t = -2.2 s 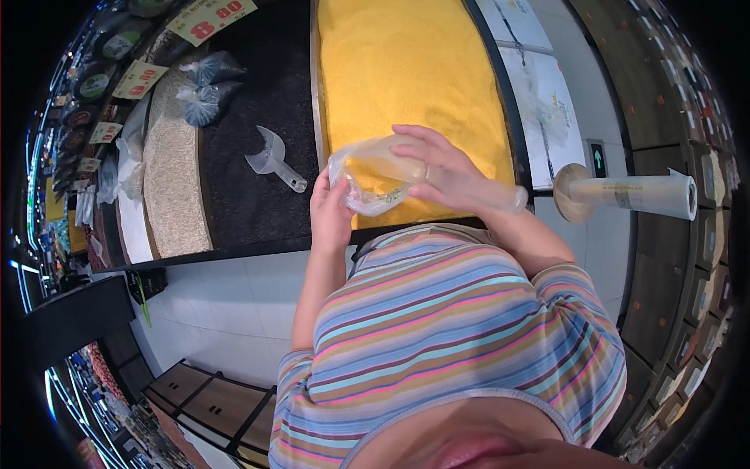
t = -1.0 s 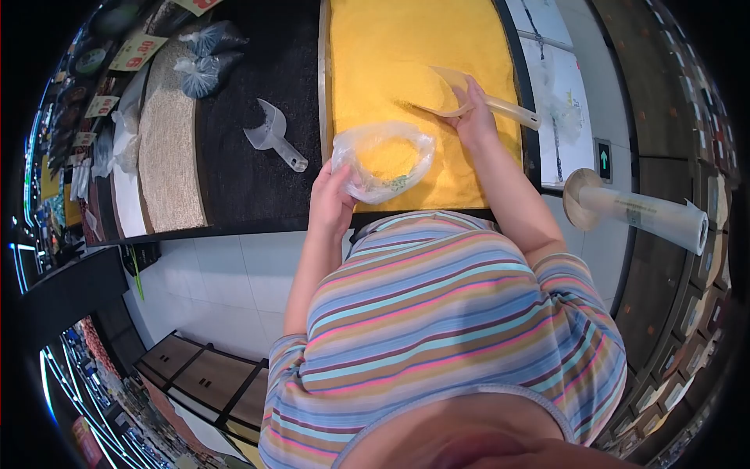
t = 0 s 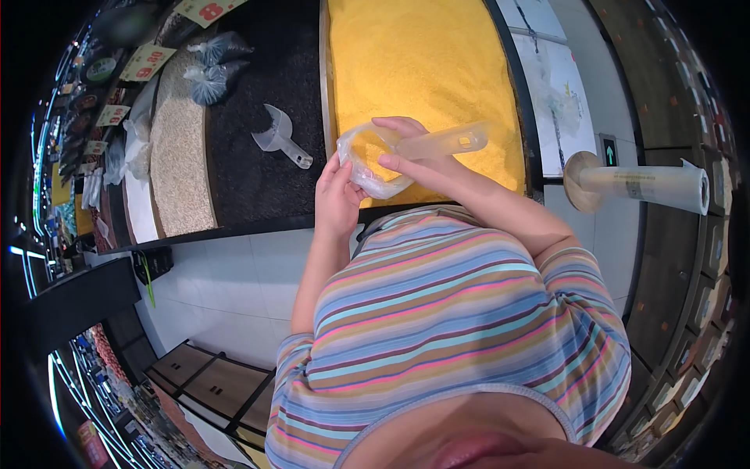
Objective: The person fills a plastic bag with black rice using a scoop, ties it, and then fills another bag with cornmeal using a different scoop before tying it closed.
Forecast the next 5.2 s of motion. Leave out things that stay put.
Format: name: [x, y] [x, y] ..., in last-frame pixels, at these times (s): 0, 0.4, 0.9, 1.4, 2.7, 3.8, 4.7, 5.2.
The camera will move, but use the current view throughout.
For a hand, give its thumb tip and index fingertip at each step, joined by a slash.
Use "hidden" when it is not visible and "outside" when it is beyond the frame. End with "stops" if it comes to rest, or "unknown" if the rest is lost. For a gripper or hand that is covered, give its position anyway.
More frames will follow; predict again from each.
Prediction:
translucent plastic scoop: [412, 149] [442, 135] [508, 116] [504, 119] [494, 116] [517, 107] [496, 139] [485, 99]
plastic bag of cornmeal: [375, 162] [380, 156] [386, 152] [396, 158] [382, 133] [384, 134] [389, 145] [392, 147]
left hand: [347, 161]/[355, 144] [342, 160]/[346, 143] [352, 156]/[341, 141] [410, 121]/[399, 105] [363, 175]/[347, 163] [356, 159]/[366, 151] [350, 171]/[364, 160] [352, 187]/[363, 177]
right hand: [385, 158]/[381, 122] [432, 146]/[429, 103] [497, 110]/[512, 86] [492, 114]/[507, 93] [504, 103]/[505, 98] [564, 103]/[535, 79] [487, 159]/[489, 89] [473, 90]/[492, 74]

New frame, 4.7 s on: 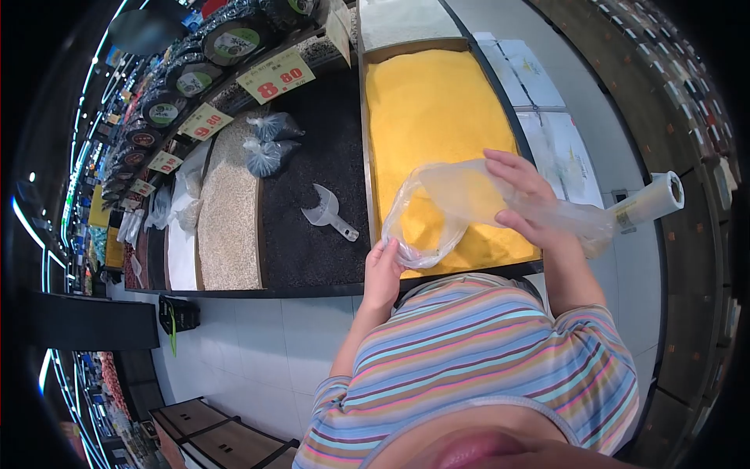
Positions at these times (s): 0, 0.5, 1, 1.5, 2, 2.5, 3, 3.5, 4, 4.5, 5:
translucent plastic scoop: [498, 199] [498, 177] [478, 174] stops
plastic bag of cornmeal: [424, 219] [426, 222] [427, 223] [420, 222] [420, 217] [409, 204] [424, 198] [462, 177] [425, 265] [430, 233] [447, 250]
left hand: [393, 240]/[404, 232] [395, 254]/[403, 246] [392, 259]/[399, 252] [371, 251]/[375, 248] [430, 240]/[409, 203] [403, 202]/[407, 195] [461, 180]/[465, 165] [460, 221]/[419, 166] [457, 242]/[458, 211] [452, 234]/[452, 212] [482, 241]/[487, 218]
right hand: [495, 216]/[491, 165] [488, 170]/[502, 155] [488, 186]/[483, 189] [453, 202]/[448, 194] [478, 172]/[467, 154] [431, 239]/[422, 188] [432, 213]/[427, 183] [454, 183]/[440, 174] [436, 254]/[418, 234] [444, 270]/[435, 226] [442, 247]/[434, 233]

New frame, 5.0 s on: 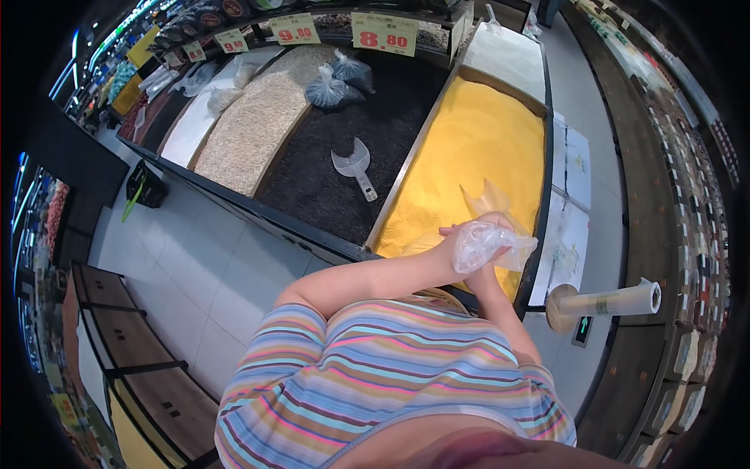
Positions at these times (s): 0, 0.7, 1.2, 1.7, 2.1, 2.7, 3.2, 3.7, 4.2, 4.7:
plastic bag of cornmeal: [463, 246] [423, 165] [402, 270] [431, 274] [431, 259] [430, 273] [418, 268] [414, 266] [419, 268] [423, 270]
left hand: [507, 247]/[517, 234] [418, 214]/[432, 207] [406, 208]/[414, 194] [440, 244]/[441, 224] [435, 241]/[437, 227] [431, 244]/[430, 241] [419, 258]/[411, 252] [418, 252]/[411, 254] [417, 255]/[416, 262] [428, 251]/[424, 259]
right hand: [452, 246]/[451, 231] [453, 177]/[453, 164] [415, 248]/[416, 243] [440, 223]/[440, 221] [436, 236]/[437, 227] [437, 238]/[438, 232] [418, 243]/[418, 237] [420, 242]/[419, 236] [423, 250]/[421, 241] [429, 262]/[424, 252]

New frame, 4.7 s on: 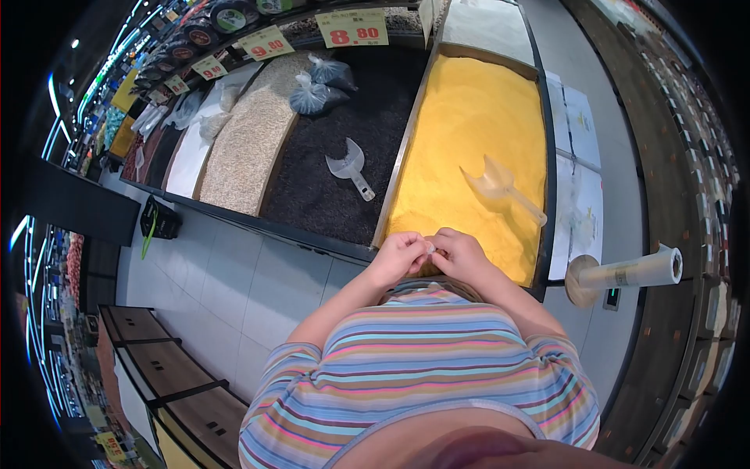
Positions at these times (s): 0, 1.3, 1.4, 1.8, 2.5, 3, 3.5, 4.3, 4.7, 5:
plastic bag of cornmeal: [427, 265] [426, 239] [435, 217] [407, 100] [393, 100] stops
left hand: [429, 245]/[427, 253] [368, 232]/[369, 242] [332, 229]/[333, 238] [233, 246]/[236, 251] [202, 264]/[205, 268] [205, 270]/[220, 273] [266, 358]/[269, 363] [187, 325]/[192, 325] [172, 329]/[176, 327] [154, 299]/[158, 298]
right hand: [433, 255]/[427, 245] [445, 212]/[435, 212] [453, 180]/[441, 182] [401, 71]/[400, 74] [384, 101]/[395, 92] [328, 147]/[331, 136] [253, 188]/[248, 179] [172, 286]/[172, 284] [161, 272]/[163, 273] [150, 245]/[152, 245]

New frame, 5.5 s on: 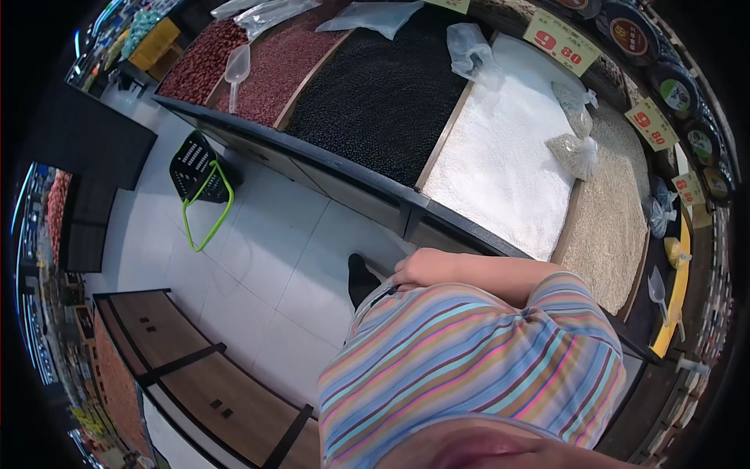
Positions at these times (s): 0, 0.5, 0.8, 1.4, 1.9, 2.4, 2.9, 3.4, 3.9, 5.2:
empty clear plastic bag: [472, 54] [472, 54] [472, 54] [475, 47] [437, 109] [453, 329] [502, 397] [531, 444] [576, 431] [615, 431]
left hand: [334, 348]/[331, 339] [276, 282]/[280, 273] [279, 254]/[284, 245] [289, 228]/[292, 218] [333, 166]/[361, 106] [431, 324]/[440, 324] [513, 420]/[519, 416] [543, 430]/[543, 427] [600, 432]/[600, 433] [629, 424]/[630, 422]
right hand: [403, 292]/[403, 286] [371, 255]/[369, 246] [404, 186]/[407, 173] [489, 55]/[504, 49] [402, 210]/[426, 166] [448, 380]/[452, 364] [488, 431]/[498, 422] outside [567, 453]/[569, 450] [617, 446]/[618, 443]

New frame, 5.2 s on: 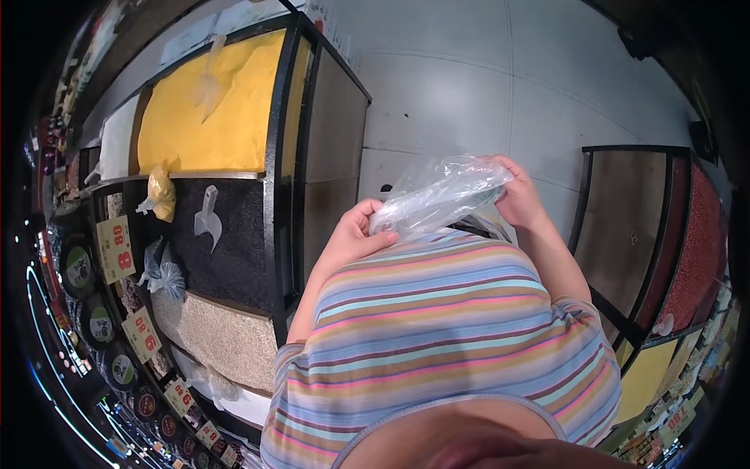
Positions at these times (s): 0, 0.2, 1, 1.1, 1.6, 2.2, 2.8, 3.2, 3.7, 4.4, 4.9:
empty clear plastic bag: [439, 197] [338, 181] [221, 147] [226, 158] [188, 189] [326, 193] [342, 165] [326, 171] [322, 163] [325, 206] [325, 213]
left hand: [393, 231]/[388, 219] [309, 206]/[301, 204] [205, 194]/[203, 198] [189, 190]/[191, 186] [183, 191]/[189, 175] [305, 220]/[302, 220] [333, 188]/[338, 189] [319, 183]/[327, 181] [316, 190]/[324, 187] [321, 229]/[327, 226] [324, 240]/[330, 236]
right hand: [487, 171]/[477, 165] [379, 158]/[371, 157] [245, 93]/[238, 100] [271, 62]/[267, 69] [325, 68]/[304, 61] [319, 98]/[303, 73] [313, 134]/[298, 107] [318, 140]/[303, 131] [325, 165]/[314, 166] [311, 179]/[297, 178] [323, 201]/[314, 203]

